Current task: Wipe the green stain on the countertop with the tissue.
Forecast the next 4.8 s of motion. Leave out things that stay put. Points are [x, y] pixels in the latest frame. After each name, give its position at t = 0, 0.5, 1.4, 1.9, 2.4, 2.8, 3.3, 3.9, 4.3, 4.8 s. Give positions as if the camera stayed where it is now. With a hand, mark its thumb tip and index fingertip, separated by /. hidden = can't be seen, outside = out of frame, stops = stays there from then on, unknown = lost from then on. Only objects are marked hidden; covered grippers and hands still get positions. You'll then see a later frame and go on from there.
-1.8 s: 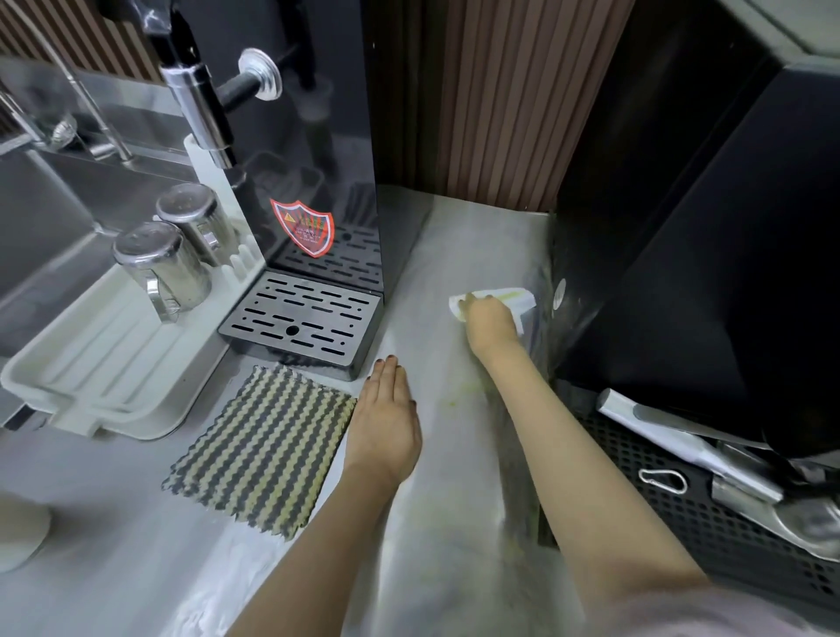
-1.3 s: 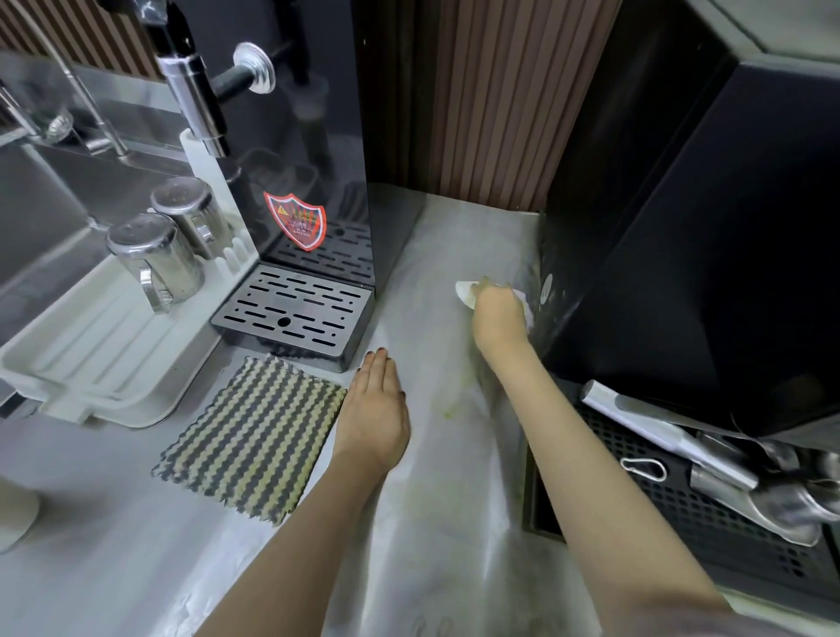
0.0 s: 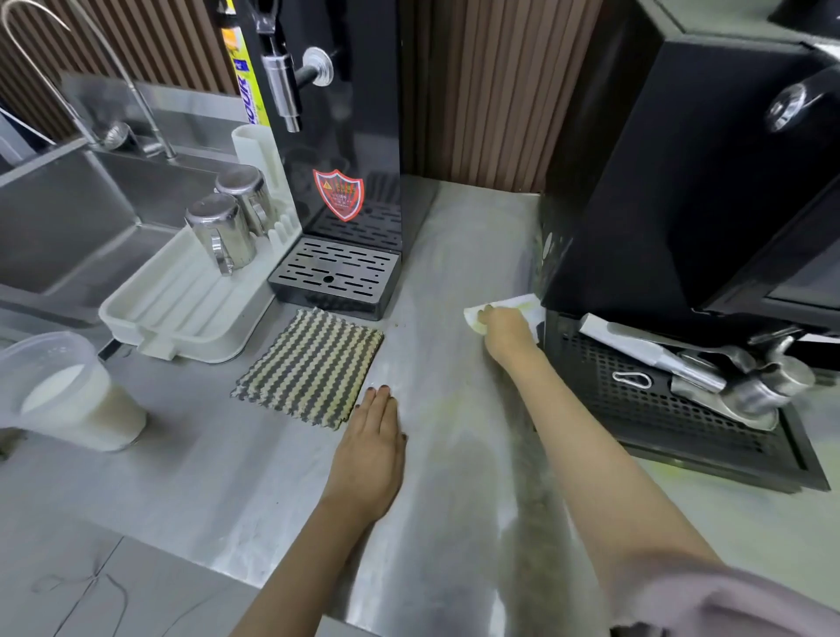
white tissue: [505, 315] [485, 332] [491, 340] [497, 343] [469, 479] [491, 400] [524, 481] [516, 495] [481, 395] [580, 502]
left hand: [397, 433]/[385, 409] [387, 454]/[374, 430] [383, 458]/[369, 432] [382, 459]/[368, 433] [376, 462]/[365, 442] [384, 513]/[378, 489] [382, 539]/[380, 472] [376, 532]/[372, 474] [375, 531]/[371, 470] [377, 533]/[371, 467]
right hand: [501, 317]/[496, 310] [490, 355]/[478, 334] [486, 351]/[477, 336] [499, 363]/[480, 336] [479, 550]/[447, 545] [474, 420]/[464, 396] [516, 523]/[495, 486] [488, 512]/[472, 477] [479, 419]/[446, 381] [585, 536]/[548, 485]

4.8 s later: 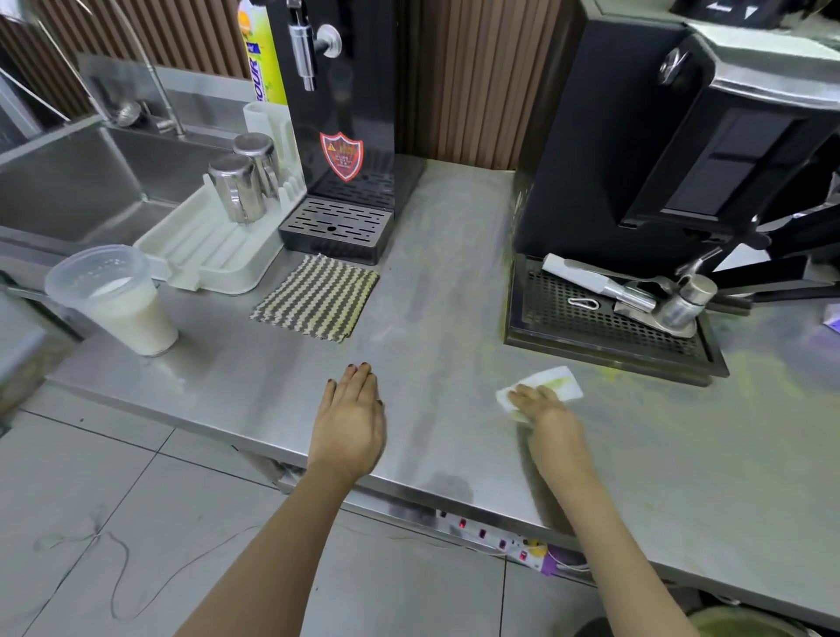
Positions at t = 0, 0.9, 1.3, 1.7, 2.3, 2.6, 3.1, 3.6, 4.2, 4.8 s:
white tissue: [539, 391] [570, 437] [547, 458] [577, 409] [579, 365] [463, 296] [595, 378] [565, 365] [615, 377] [656, 421]
left hand: [377, 400]/[370, 367] [410, 406]/[403, 374] [432, 414]/[422, 382] [426, 413]/[415, 383] [420, 410]/[405, 386] [423, 411]/[407, 387] [429, 411]/[409, 383] [434, 413]/[410, 387] [540, 442]/[515, 398] [535, 443]/[509, 405]
right hand: [543, 416]/[514, 383] [564, 472]/[536, 423] [542, 531]/[504, 475] [556, 430]/[547, 408] [564, 377]/[558, 359] [455, 311]/[446, 288] [585, 397]/[569, 372] [562, 391]/[546, 364] [608, 391]/[591, 369] [654, 454]/[636, 419]

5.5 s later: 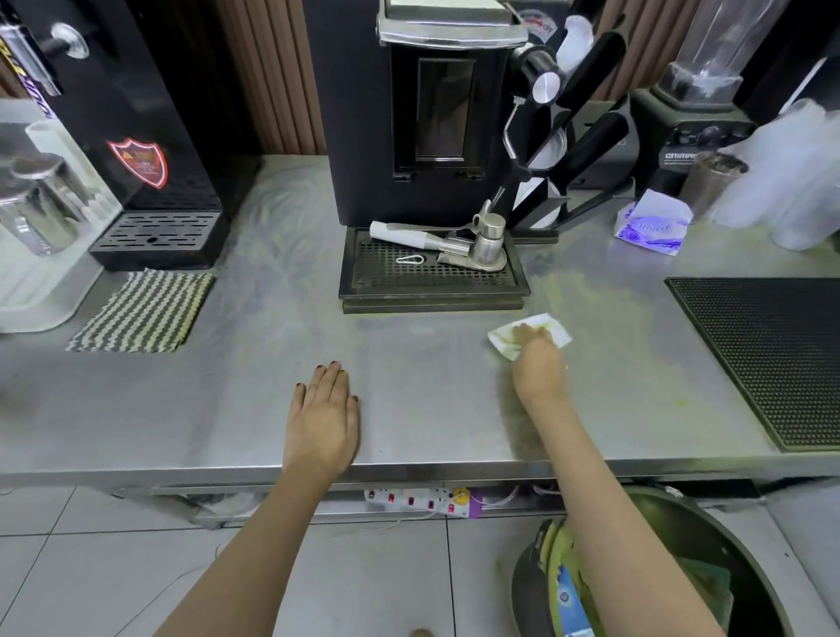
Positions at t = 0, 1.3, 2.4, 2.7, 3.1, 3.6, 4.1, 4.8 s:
white tissue: [529, 336] [525, 410] [415, 361] [422, 338] [523, 324] [535, 364] [565, 398] [567, 385]
left hand: [350, 394]/[341, 369] [394, 392]/[384, 364] [332, 391]/[324, 363] [332, 390]/[325, 364] [331, 389]/[323, 358] [330, 390]/[324, 360] [335, 391]/[325, 365] [400, 369]/[401, 348]
right hand: [529, 355]/[527, 337] [540, 443]/[501, 399] [380, 377]/[382, 349] [396, 352]/[402, 323] [504, 334]/[499, 322] [524, 383]/[514, 353] [552, 423]/[533, 386] [538, 404]/[531, 385]

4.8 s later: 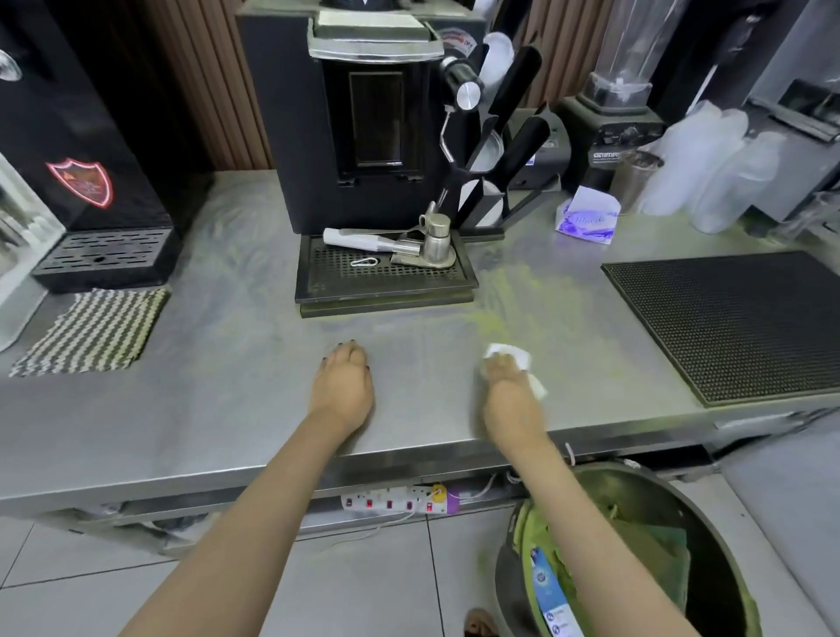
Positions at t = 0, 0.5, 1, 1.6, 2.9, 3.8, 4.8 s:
white tissue: [514, 365] [494, 331] [511, 311] [557, 274] [502, 283] [573, 253] [562, 318]
left hand: [358, 365]/[358, 346] [391, 343]/[379, 320] [382, 343]/[368, 319] [411, 339]/[404, 313] [449, 327]/[427, 308] [442, 332]/[427, 307] [443, 331]/[427, 307]
right hand: [489, 385]/[482, 369] [487, 350]/[475, 319] [498, 322]/[488, 305] [540, 274]/[536, 264] [514, 300]/[485, 289] [577, 279]/[557, 261] [571, 339]/[542, 324]

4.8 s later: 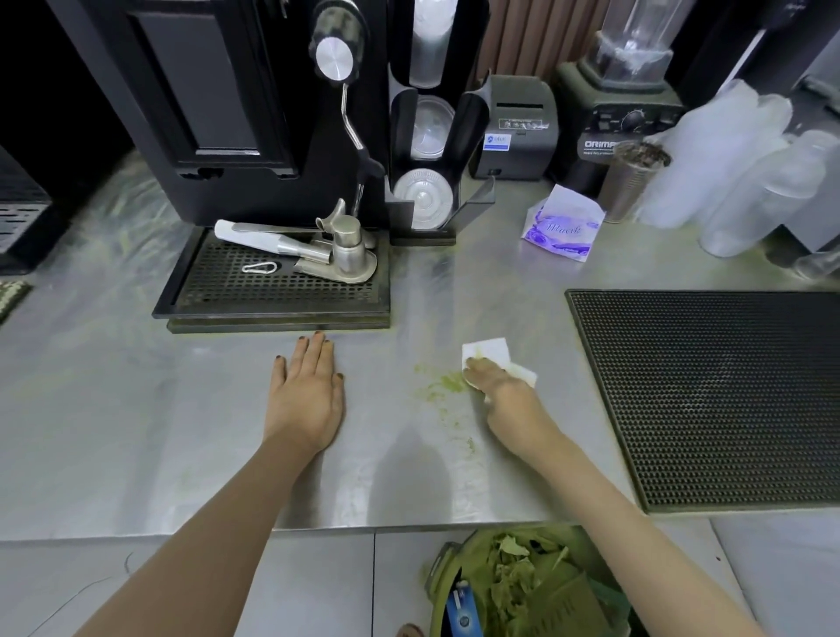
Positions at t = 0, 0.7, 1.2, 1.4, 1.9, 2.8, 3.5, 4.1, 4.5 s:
white tissue: [493, 363] [506, 280] [464, 361] [535, 276] [458, 297] [457, 286] [542, 293] [536, 302] [453, 388]
right hand: [498, 392]/[469, 365] [526, 318]/[502, 289] [495, 380]/[450, 366] [540, 295]/[521, 272] [487, 318]/[454, 293] [484, 313]/[452, 294] [548, 321]/[525, 297] [550, 326]/[526, 296] [474, 423]/[430, 408]

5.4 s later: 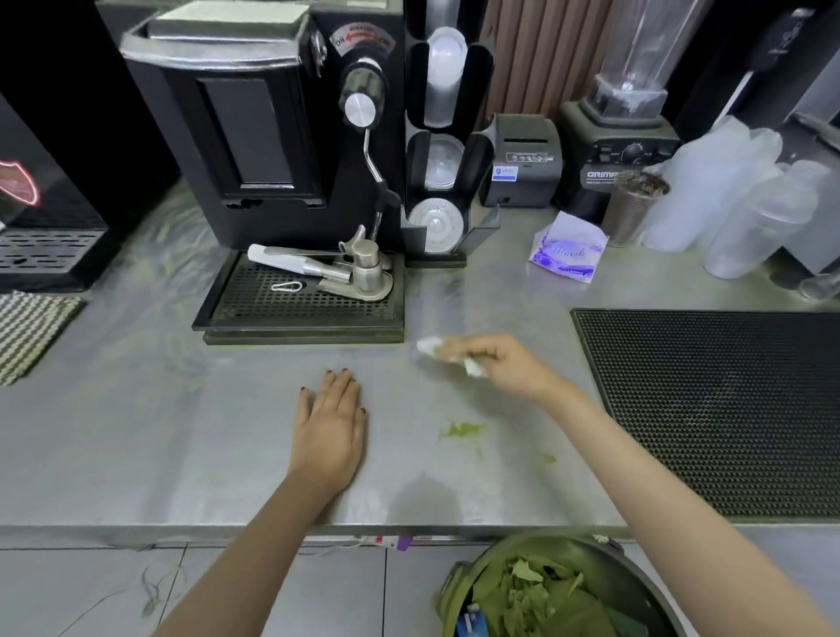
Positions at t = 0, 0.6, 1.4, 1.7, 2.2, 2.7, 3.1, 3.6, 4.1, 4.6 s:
white tissue: [448, 352] [466, 424] [464, 378] [465, 376] [480, 371] [463, 421] [572, 553] [543, 388] [559, 405] [477, 433]
left hand: [360, 408]/[354, 378] [366, 449]/[356, 407] [364, 444]/[355, 404] stops
right hand: [472, 367]/[444, 354] [480, 451]/[446, 445] [484, 403]/[451, 395] [486, 405]/[470, 396] [488, 400]/[475, 373] [492, 444]/[456, 431] [617, 578]/[563, 557] [568, 423]/[533, 393] [597, 449]/[563, 411] [499, 465]/[456, 442]

